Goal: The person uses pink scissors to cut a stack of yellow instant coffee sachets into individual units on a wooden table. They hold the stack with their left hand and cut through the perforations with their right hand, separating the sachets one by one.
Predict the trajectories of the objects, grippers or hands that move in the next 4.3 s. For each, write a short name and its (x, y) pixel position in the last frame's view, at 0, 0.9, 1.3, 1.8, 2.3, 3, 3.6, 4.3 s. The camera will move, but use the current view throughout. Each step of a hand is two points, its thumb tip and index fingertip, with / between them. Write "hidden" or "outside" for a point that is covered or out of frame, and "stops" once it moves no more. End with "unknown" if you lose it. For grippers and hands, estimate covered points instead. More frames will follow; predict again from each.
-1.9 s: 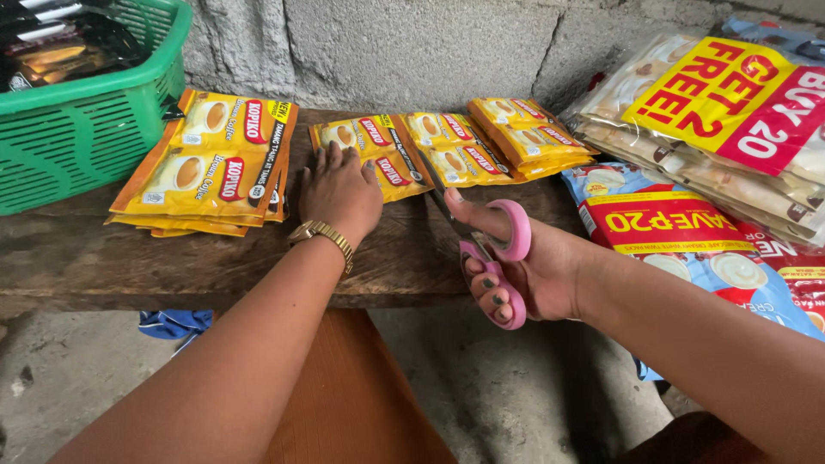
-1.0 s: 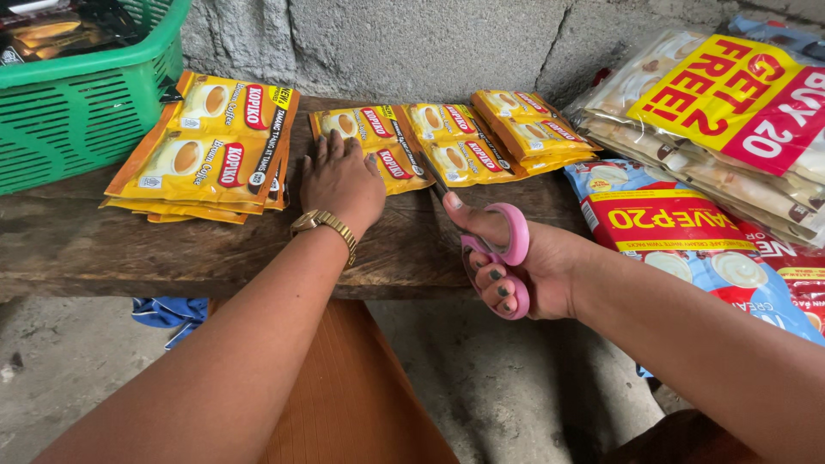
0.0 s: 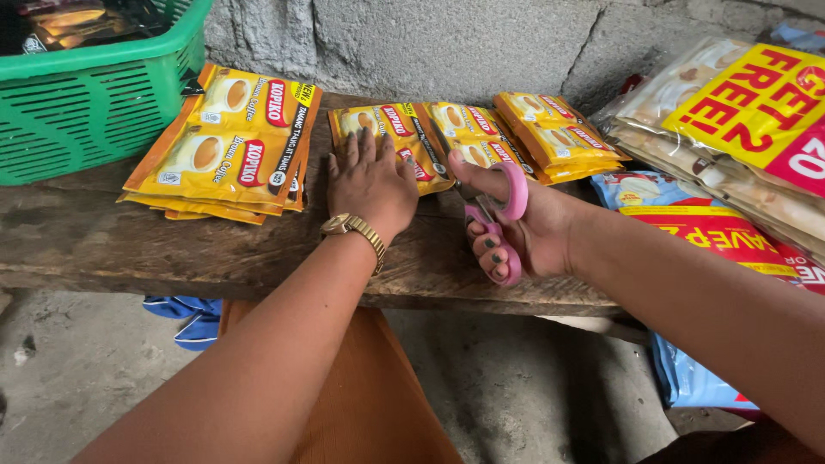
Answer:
pink-handled scissors: (487, 211) (480, 212) (477, 193) (467, 180) (469, 184) (461, 152) (450, 150) (457, 160)
yellow Kopiko twin sachet: (387, 148) (375, 151) (374, 153) (366, 151) (366, 155) (361, 149) stops
right hand: (457, 156)/(485, 225) (444, 167)/(481, 215) (457, 143)/(478, 210) (440, 129)/(469, 192) (435, 139)/(471, 188) (435, 104)/(461, 169) (423, 110)/(454, 161) (423, 132)/(454, 162)

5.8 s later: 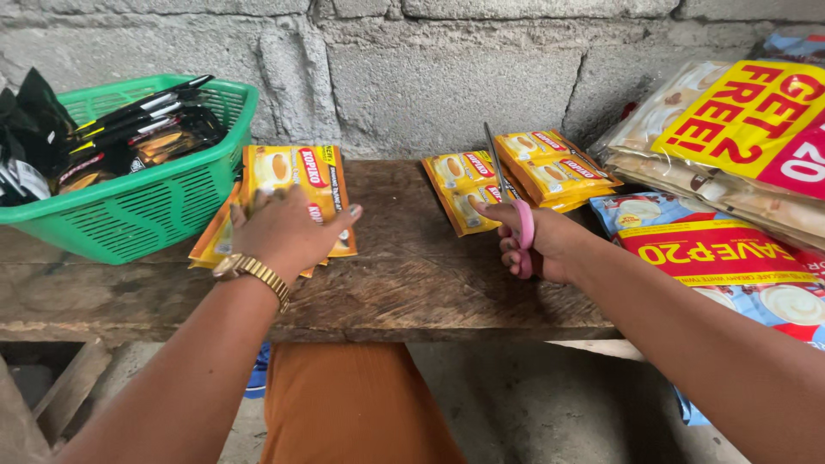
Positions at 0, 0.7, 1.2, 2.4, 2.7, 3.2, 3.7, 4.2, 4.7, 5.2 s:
pink-handled scissors: (513, 213) (520, 211) (547, 223) (666, 198) (701, 230) (667, 266) (619, 299) (608, 298) (623, 311) (568, 361)
yellow Kopiko twin sachet: (294, 204) (286, 198) (275, 203) stops
yellow Kopiko twin sachet: (469, 189) (469, 189) (461, 179) (441, 215) (436, 210) (427, 204) stops
strip of yellow Kopiko sachets: (554, 166) (554, 166) (554, 166) (545, 134) (642, 132) (610, 161) (601, 168) stops
left hand: (354, 221)/(301, 198) (345, 216)/(292, 171) (489, 219)/(478, 197) (573, 113)/(574, 120) (663, 82)/(669, 82) (492, 198)/(471, 166) (467, 254)/(456, 202) (455, 245)/(461, 225) (453, 255)/(459, 221) (450, 237)/(451, 229)
right hand: (478, 205)/(502, 229) (489, 201)/(511, 228) (534, 178)/(537, 242) (630, 172)/(647, 202) (662, 203)/(676, 242) (693, 211)/(645, 276) (624, 262)/(573, 318) (620, 256)/(570, 304) (641, 256)/(591, 323) (562, 292)/(550, 409)

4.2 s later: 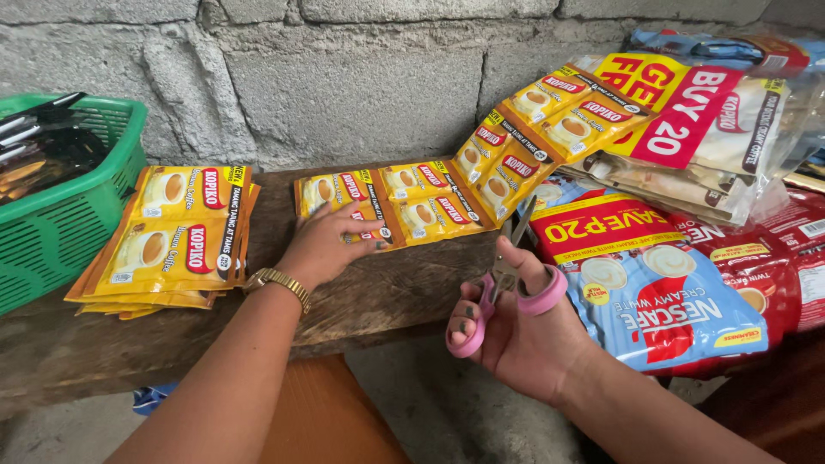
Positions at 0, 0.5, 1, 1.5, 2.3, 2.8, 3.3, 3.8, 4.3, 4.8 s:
pink-handled scissors: (503, 278) (510, 287) (464, 339) (436, 307) (418, 299) (417, 304) (423, 307) (410, 268) stops
left hand: (375, 248)/(380, 229) (374, 259)/(377, 225) (366, 241)/(367, 234) (366, 239)/(367, 235) (348, 232)/(328, 208) (349, 235)/(328, 208) (350, 223)/(328, 202) (355, 219)/(336, 197) stops
right hand: (507, 240)/(473, 289) (518, 237)/(486, 302) (454, 277)/(454, 384) (405, 259)/(432, 336) (392, 255)/(430, 328) (387, 263)/(431, 321) (391, 276)/(435, 320) (375, 229)/(416, 277) (372, 221)/(412, 266) (371, 232)/(411, 264)

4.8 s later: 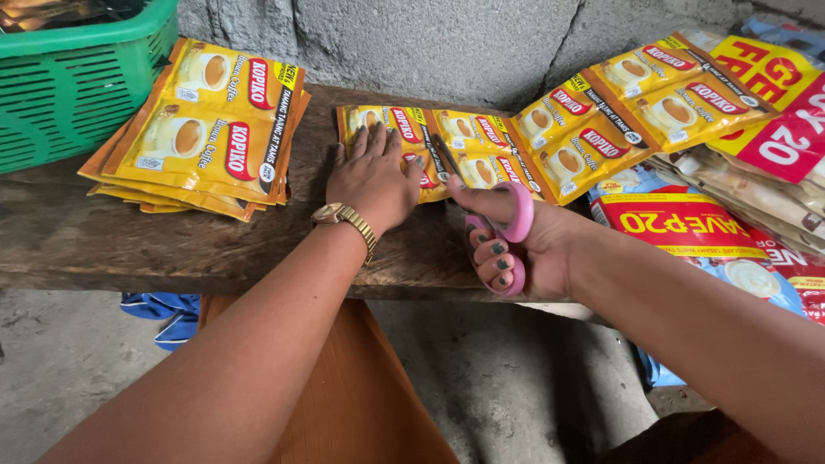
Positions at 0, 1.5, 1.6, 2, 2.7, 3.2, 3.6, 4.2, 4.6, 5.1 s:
pink-handled scissors: (492, 224) (480, 191) (479, 189) (469, 158) (466, 161) (469, 168) (472, 167) (492, 172) (500, 174) (500, 172)
yellow Kopiko twin sachet: (393, 151) (395, 149) (395, 149) (393, 149) (391, 150) (392, 149) (393, 146) (412, 135) (356, 10) (253, 94)
left hand: (414, 159)/(391, 128) (416, 161)/(393, 125) (415, 159)/(393, 126) (418, 158)/(392, 127) (416, 159)/(394, 128) (417, 161)/(395, 130) (438, 170)/(395, 125) (423, 161)/(419, 131) (371, 43)/outside (297, 135)/(238, 89)
right hand: (454, 178)/(489, 224) (446, 145)/(481, 195) (449, 141)/(480, 193) (448, 106)/(470, 171) (436, 120)/(470, 167) (434, 133)/(466, 165) (438, 147)/(469, 175) (462, 149)/(486, 186) (470, 151)/(499, 185) (474, 148)/(495, 183)

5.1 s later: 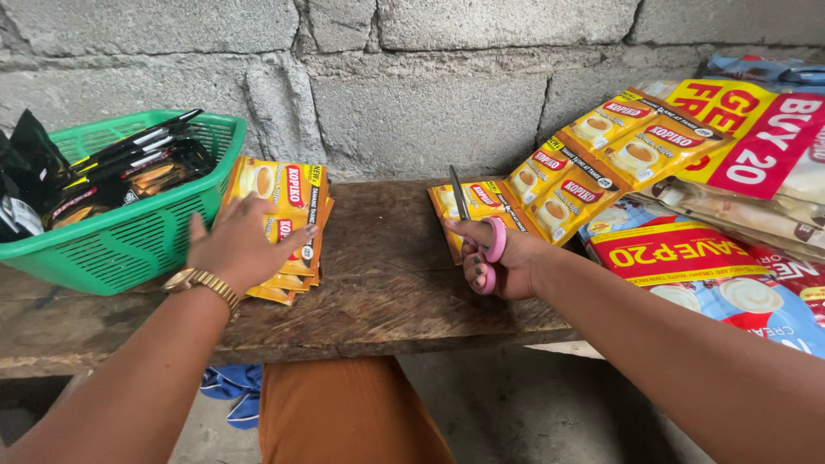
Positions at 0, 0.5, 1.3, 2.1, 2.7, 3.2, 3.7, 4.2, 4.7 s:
pink-handled scissors: (476, 235) (479, 234) (499, 241) (502, 243) (498, 243) (536, 256) (537, 286) (551, 354) (523, 311)
yellow Kopiko twin sachet: (276, 217) (272, 226) (285, 246) (301, 239) stops
strip of yellow Kopiko sachets: (562, 188) (562, 188) (562, 188) (562, 188) (562, 188) (539, 192) (503, 205) stops
left hand: (311, 236)/(273, 211) (334, 259)/(254, 207) (354, 257)/(314, 203) (352, 240)/(346, 218) (430, 234)/(417, 204) (456, 250)/(443, 222) (456, 248)/(455, 235) (456, 240)/(453, 237) (444, 231)/(437, 209)
right hand: (448, 220)/(474, 244) (450, 222)/(476, 246) (472, 223)/(493, 250) (476, 225)/(496, 253) (472, 220)/(492, 248) (512, 218)/(532, 263) (519, 248)/(522, 318) (535, 301)/(553, 393) (496, 264)/(523, 340)

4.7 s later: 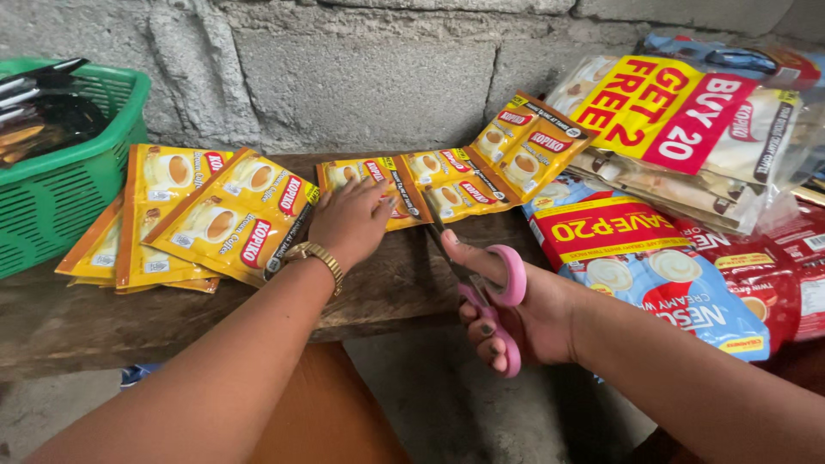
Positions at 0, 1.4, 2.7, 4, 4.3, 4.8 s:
pink-handled scissors: (477, 284) (458, 279) (446, 243) (432, 216) stops
strip of yellow Kopiko sachets: (454, 182) (443, 184) (439, 181) (426, 174) stops
right hand: (450, 237)/(477, 313) (428, 234)/(466, 295) (411, 200)/(447, 249) (403, 174)/(434, 223) (401, 174)/(433, 221) (395, 184)/(432, 217)

